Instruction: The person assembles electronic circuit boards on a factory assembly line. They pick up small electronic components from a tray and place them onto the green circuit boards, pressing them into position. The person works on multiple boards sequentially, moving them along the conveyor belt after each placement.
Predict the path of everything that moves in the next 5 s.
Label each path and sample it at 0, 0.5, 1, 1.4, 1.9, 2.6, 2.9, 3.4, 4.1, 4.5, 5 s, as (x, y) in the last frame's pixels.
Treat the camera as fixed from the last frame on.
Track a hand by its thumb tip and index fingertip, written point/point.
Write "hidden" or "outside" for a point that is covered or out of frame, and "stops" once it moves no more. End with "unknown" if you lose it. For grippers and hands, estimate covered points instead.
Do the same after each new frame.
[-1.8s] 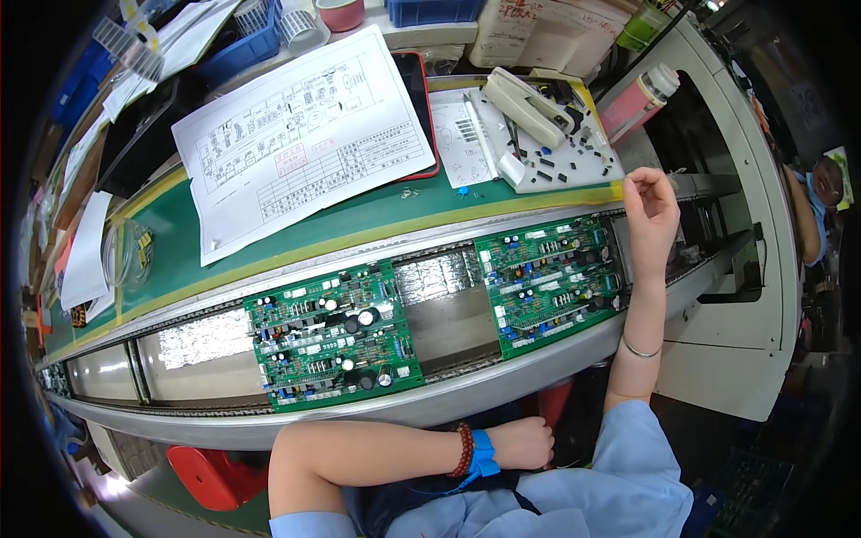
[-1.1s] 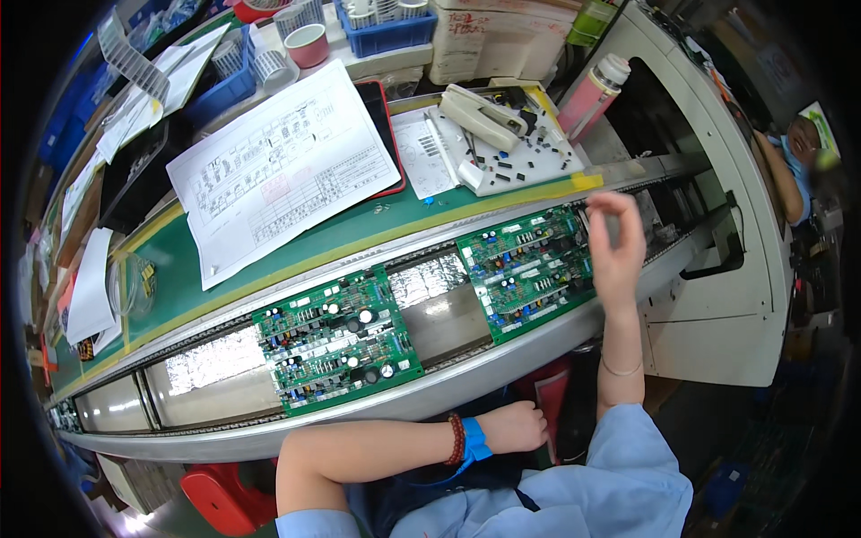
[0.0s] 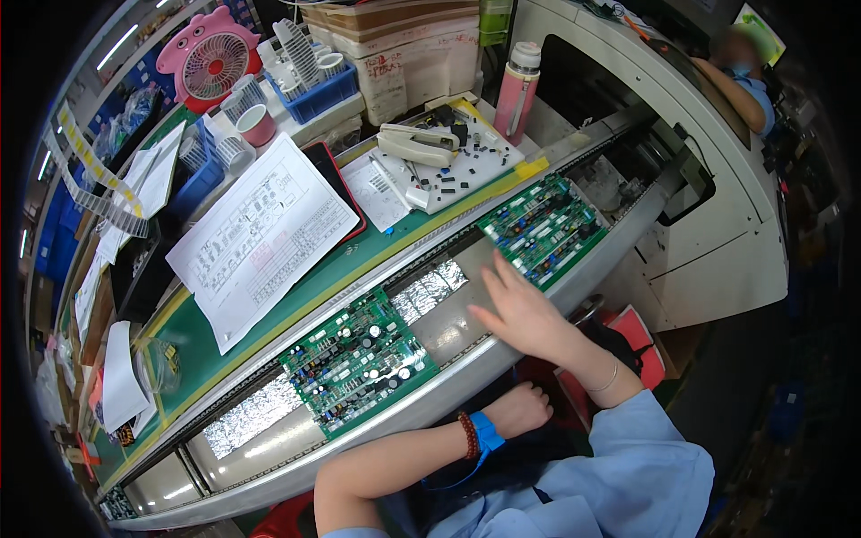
green circuit board: (543, 231) (583, 195) (593, 186) (609, 171) (636, 153) (565, 180) stops
left hand: (532, 417)/(533, 411) (542, 414)/(538, 410) stops
right hand: (475, 308)/(490, 265) (540, 237)/(551, 214) (563, 215)/(570, 196) (587, 194)/(591, 182) (614, 167)/(623, 158) (503, 203)/(499, 194) (481, 294)/(473, 282) (476, 322)/(458, 315) (454, 283)/(445, 272) (460, 281)/(453, 269) (479, 322)/(471, 315)

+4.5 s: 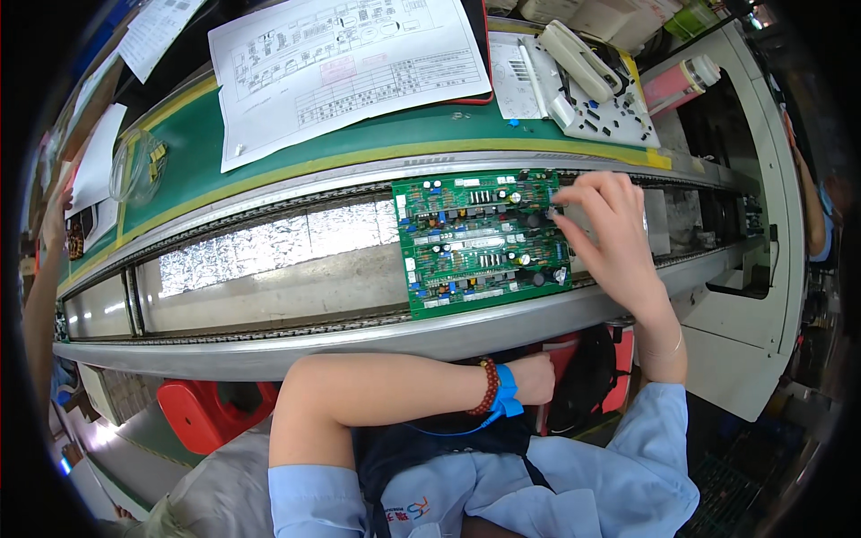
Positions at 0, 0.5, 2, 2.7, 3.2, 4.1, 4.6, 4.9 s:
green circuit board: (484, 243) (484, 243) (389, 250) (393, 250) (417, 249) (400, 252) stops
left hand: (533, 391)/(531, 384) (532, 391)/(529, 386) (540, 397)/(538, 393) (548, 395)/(545, 390) (539, 406)/(536, 401) stops
right hand: (562, 222)/(566, 205) (556, 275)/(555, 264) (526, 245)/(504, 222) (507, 270)/(467, 268) (552, 209)/(542, 210) (512, 237)/(498, 235) (517, 262)/(488, 259) (506, 278)/(469, 273)

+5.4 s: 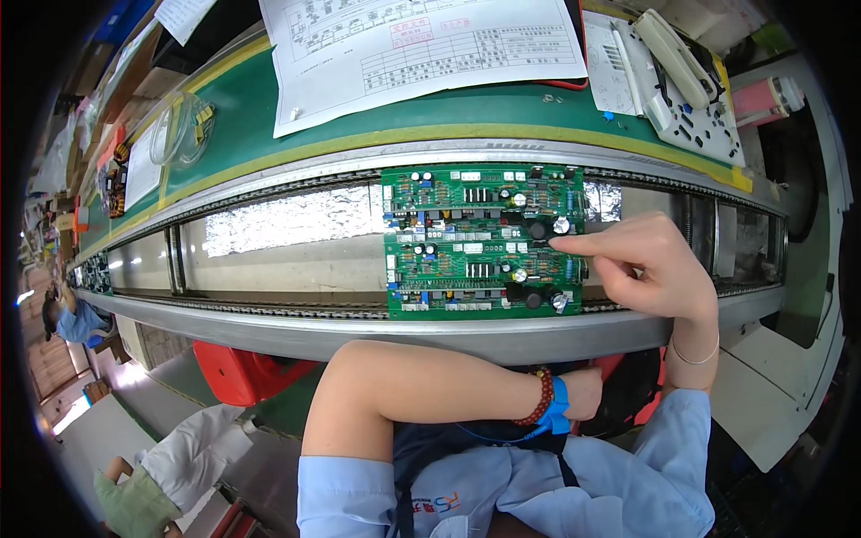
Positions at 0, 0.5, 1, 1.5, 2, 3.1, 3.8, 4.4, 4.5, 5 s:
green circuit board: (484, 241) (484, 241) (504, 242) (510, 242) (500, 241) (503, 240) (523, 242) stops
right hand: (612, 264)/(566, 249) (619, 240)/(594, 228) (634, 188)/(630, 200) (619, 190)/(628, 213) (613, 195)/(622, 215) (620, 193)/(625, 210) (611, 212)/(595, 205) (608, 213)/(593, 206) (611, 209)/(594, 200) (597, 216)/(579, 199)

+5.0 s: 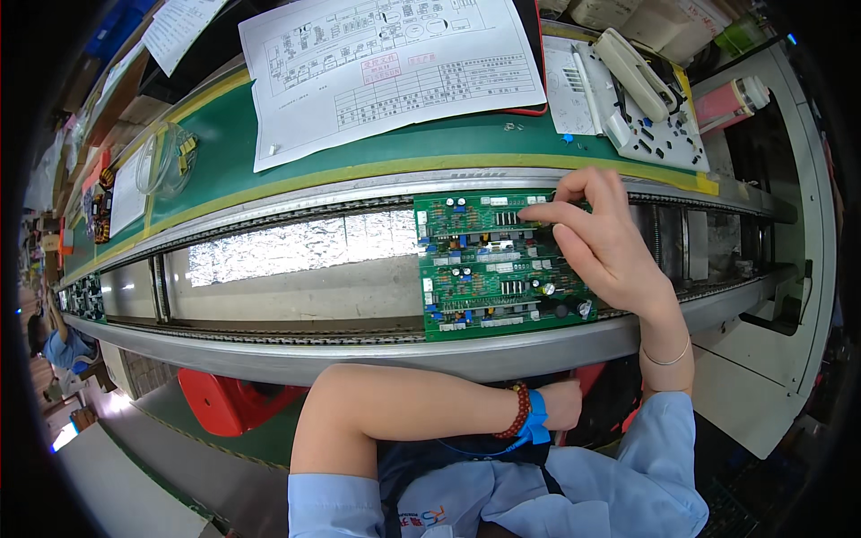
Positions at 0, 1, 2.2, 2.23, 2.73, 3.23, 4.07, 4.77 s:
green circuit board: (510, 264) (510, 264) (483, 264) (481, 264) (460, 265) (465, 264) (478, 264) (508, 264)
right hand: (560, 234)/(542, 220) (654, 164)/(640, 189) (584, 207)/(587, 212) (580, 210)/(585, 212) (566, 225)/(568, 210) (556, 223)/(569, 206) (573, 292)/(582, 223) (590, 203)/(613, 191)

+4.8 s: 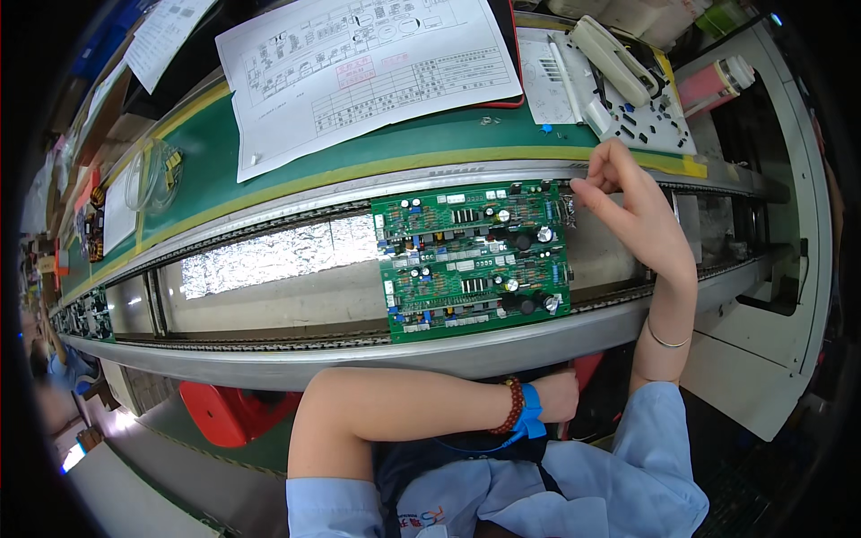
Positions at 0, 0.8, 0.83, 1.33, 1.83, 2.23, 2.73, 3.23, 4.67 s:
green circuit board: (472, 260) (472, 260) (472, 260) (500, 257) stops
right hand: (573, 192)/(596, 178) (592, 158)/(605, 172) (592, 158)/(604, 173) (585, 162)/(591, 179) (579, 166)/(587, 183) stops

